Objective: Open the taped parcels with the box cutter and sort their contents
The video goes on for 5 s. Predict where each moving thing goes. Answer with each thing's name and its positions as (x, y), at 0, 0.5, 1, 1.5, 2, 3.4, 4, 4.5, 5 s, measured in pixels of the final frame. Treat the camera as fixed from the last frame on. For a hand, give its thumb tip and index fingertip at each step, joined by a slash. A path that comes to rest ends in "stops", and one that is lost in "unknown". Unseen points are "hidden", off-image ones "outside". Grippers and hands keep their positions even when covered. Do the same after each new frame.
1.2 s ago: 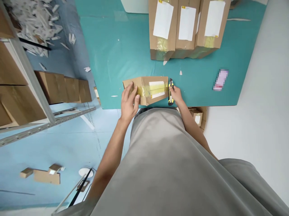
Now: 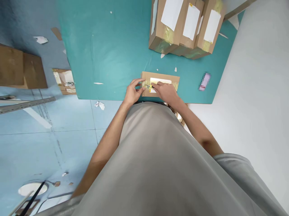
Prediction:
small taped cardboard parcel: (160, 85) (160, 84) (158, 85) (156, 86) (143, 83) (165, 83) (164, 85) (166, 83) (168, 79)
black and yellow box cutter: (154, 86) (152, 84) (191, 89) (187, 89) (173, 92) (159, 89) (155, 100) (185, 93) (184, 93)
left hand: (146, 87)/(145, 80) (146, 87)/(144, 80) (145, 86)/(143, 80) (143, 86)/(138, 79) (121, 85)/(117, 79) (156, 74)/(156, 71) (156, 74)/(156, 71) (159, 71)/(157, 67) (183, 85)/(180, 80)
right hand: (155, 88)/(152, 86) (154, 86)/(149, 83) (179, 89)/(176, 90) (186, 90)/(181, 88) (163, 87)/(163, 89) (149, 89)/(156, 84) (155, 101)/(156, 97) (182, 92)/(181, 89) (178, 91)/(178, 86)

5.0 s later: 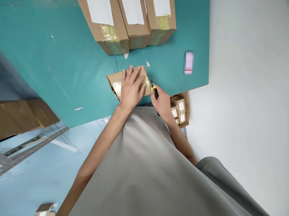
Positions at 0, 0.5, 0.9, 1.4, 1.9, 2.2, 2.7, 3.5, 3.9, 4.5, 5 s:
small taped cardboard parcel: (129, 83) (130, 81) (131, 83) (133, 83) (133, 83) (126, 87) (104, 94) (114, 89) (113, 90) (114, 91) (117, 91)
black and yellow box cutter: (155, 91) (152, 85) (150, 84) (151, 88) (157, 95) (158, 84) (138, 86) (159, 79) stops
left hand: (149, 83)/(147, 77) (149, 85)/(146, 77) (148, 86)/(146, 80) (148, 87)/(145, 79) (139, 86)/(133, 76) (119, 92)/(108, 80) (79, 105)/(80, 102) (97, 95)/(94, 93) (102, 92)/(99, 89) (119, 105)/(96, 96) (116, 106)/(105, 91)
right hand: (149, 91)/(151, 83) (146, 85)/(147, 75) (148, 88)/(149, 79) (152, 93)/(153, 85) (154, 95)/(152, 89) (156, 86)/(154, 87) (133, 83)/(133, 84) (148, 77)/(147, 77) (134, 83)/(137, 88) (134, 77)/(127, 72) (131, 79)/(124, 67)

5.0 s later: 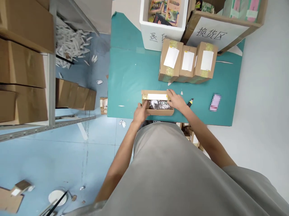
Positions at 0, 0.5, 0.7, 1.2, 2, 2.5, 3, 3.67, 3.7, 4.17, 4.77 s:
clear plastic packing wrap: (159, 105) (159, 105) (159, 105) (159, 105) (159, 105) (159, 105) (159, 106) (150, 103) (148, 102) (110, 104) (80, 90)
left hand: (148, 114)/(146, 101) (149, 116)/(149, 105) (147, 105)/(144, 92) (140, 99)/(146, 91) (152, 105)/(152, 92) (139, 105)/(143, 96) (156, 109)/(155, 100) (150, 109)/(149, 94) (148, 109)/(147, 94) (118, 107)/(115, 96) (94, 100)/(84, 94)
right hand: (169, 99)/(167, 90) (167, 98)/(167, 96) (168, 101)/(167, 94) (170, 102)/(167, 96) (165, 102)/(168, 90) (180, 104)/(179, 97) (161, 112)/(161, 101) (153, 107)/(149, 100) (151, 107)/(147, 99) (120, 106)/(116, 102) (143, 107)/(143, 104)

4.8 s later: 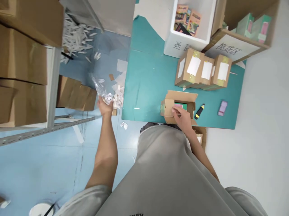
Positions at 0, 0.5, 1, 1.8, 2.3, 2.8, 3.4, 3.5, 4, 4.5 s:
clear plastic packing wrap: (102, 90) (117, 96) (117, 96) (117, 96) (117, 96) (117, 96) (117, 96) (117, 96) hidden hidden
green and pink product box: (181, 107) (181, 107) (179, 105) (176, 107) (180, 109) (183, 106) (198, 94) (204, 93) (206, 95) (217, 100)
left hand: (112, 101)/(101, 94) (182, 114)/(185, 107) (166, 111)/(168, 103) (168, 107)/(167, 104) (166, 111)/(170, 105) (167, 107)/(171, 100) (185, 106)/(181, 93) (192, 106)/(184, 93) (197, 108)/(185, 96) (195, 102)/(193, 101)
right hand: (173, 110)/(170, 107) (184, 110)/(180, 107) (187, 110)/(183, 106) (182, 109)/(178, 105) (188, 111)/(184, 104) (191, 110)/(189, 100) (211, 89)/(216, 70) (217, 82)/(218, 67) (219, 81)/(217, 74) (248, 88)/(240, 81)

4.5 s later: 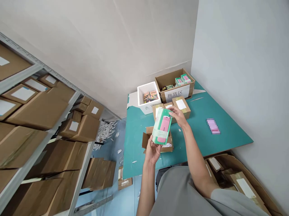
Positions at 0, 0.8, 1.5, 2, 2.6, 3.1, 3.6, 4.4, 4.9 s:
green and pink product box: (162, 127) (164, 128) (163, 129) (163, 130) (168, 130) (168, 130) (167, 132) (168, 132) (159, 128)
left hand: (154, 135)/(157, 134) (157, 136)/(164, 137) (156, 138)/(158, 138) (161, 140)/(158, 135) (165, 142)/(161, 134) (162, 141)/(162, 138) (160, 141)/(165, 142) (159, 141)/(163, 139) (159, 133)/(160, 133)
right hand: (167, 112)/(167, 110) (168, 115)/(167, 112) (166, 115)/(166, 112) (166, 114)/(165, 113) (167, 116)/(168, 113) (167, 119)/(167, 114) (171, 120)/(169, 116) (168, 119)/(167, 116) (156, 132)/(157, 127)

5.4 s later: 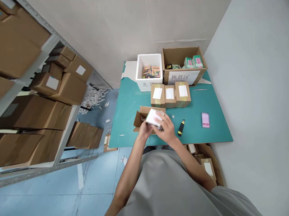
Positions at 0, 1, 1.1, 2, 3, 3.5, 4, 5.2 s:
small taped cardboard parcel: (149, 120) (149, 120) (149, 120) (149, 120) (149, 120) (151, 121) (152, 123) (144, 122)
green and pink product box: (155, 119) (152, 110) (153, 108) (151, 110) (188, 53) (190, 60) stops
right hand: (152, 126)/(152, 121) (159, 110)/(153, 117) (160, 110)/(155, 115) (157, 101)/(161, 98) (188, 58)/(188, 60) (178, 107)/(176, 109) unknown

